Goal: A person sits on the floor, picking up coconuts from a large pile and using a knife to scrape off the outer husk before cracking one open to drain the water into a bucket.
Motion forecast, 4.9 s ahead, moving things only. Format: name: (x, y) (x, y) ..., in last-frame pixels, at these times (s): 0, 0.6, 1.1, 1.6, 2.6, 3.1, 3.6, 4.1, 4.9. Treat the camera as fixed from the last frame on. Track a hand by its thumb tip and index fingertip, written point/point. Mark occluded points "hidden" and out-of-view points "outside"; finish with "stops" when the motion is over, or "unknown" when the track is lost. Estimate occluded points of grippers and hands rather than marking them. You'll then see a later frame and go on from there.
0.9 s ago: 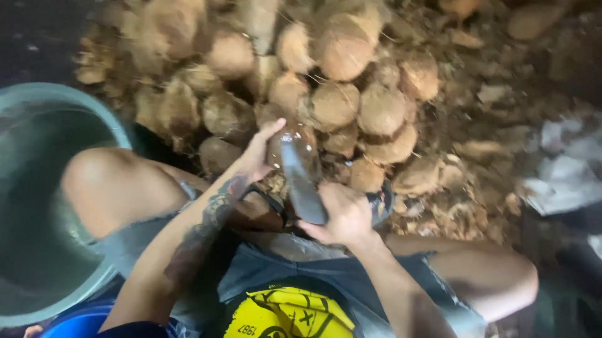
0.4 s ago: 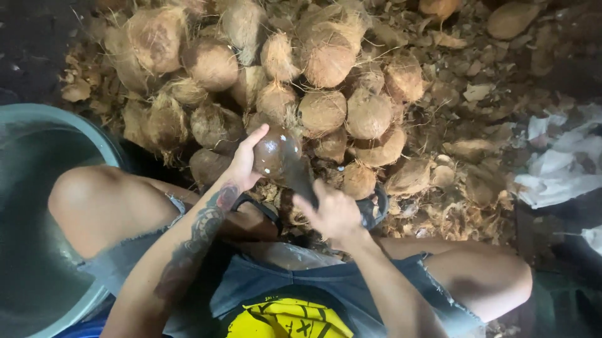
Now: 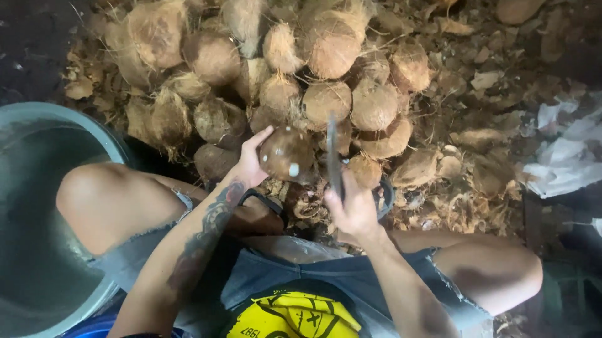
shelled brown coconut with white spots: (286, 153) (288, 151) (285, 150) (277, 142) (274, 139) (277, 143) (268, 138) (274, 136) (271, 151)
large knife: (334, 161) (334, 166) (319, 165) (338, 152) (317, 163) (308, 165) (364, 138) (333, 156) (367, 173)
left hand: (272, 128)/(281, 131) (271, 121)/(290, 127) (264, 136)/(276, 130) (251, 123)/(277, 121) (259, 118)/(274, 119) (269, 129)/(271, 118) (256, 113)/(266, 124) (263, 123)/(269, 110) (260, 130)/(268, 128)
right hand: (321, 193)/(331, 188) (324, 209)/(328, 192) (316, 194)/(319, 192) (316, 174)/(323, 169) (330, 190)/(319, 212) (306, 186)/(312, 191) (337, 163)/(348, 169) (337, 185)/(330, 190) (366, 215)/(341, 209)

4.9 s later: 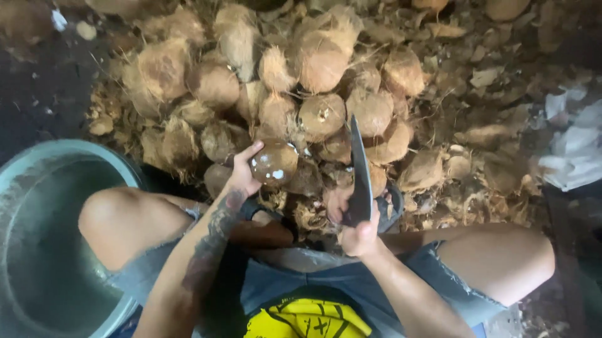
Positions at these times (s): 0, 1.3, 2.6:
shelled brown coconut with white spots: (274, 162) (249, 154) (261, 141)
large knife: (360, 174) (315, 162) (324, 166)
left hand: (262, 143)/(270, 142) (272, 149)/(262, 129) (241, 117)/(258, 124)
right hand: (361, 214)/(340, 211) (321, 172)/(327, 182) (332, 182)/(341, 166)

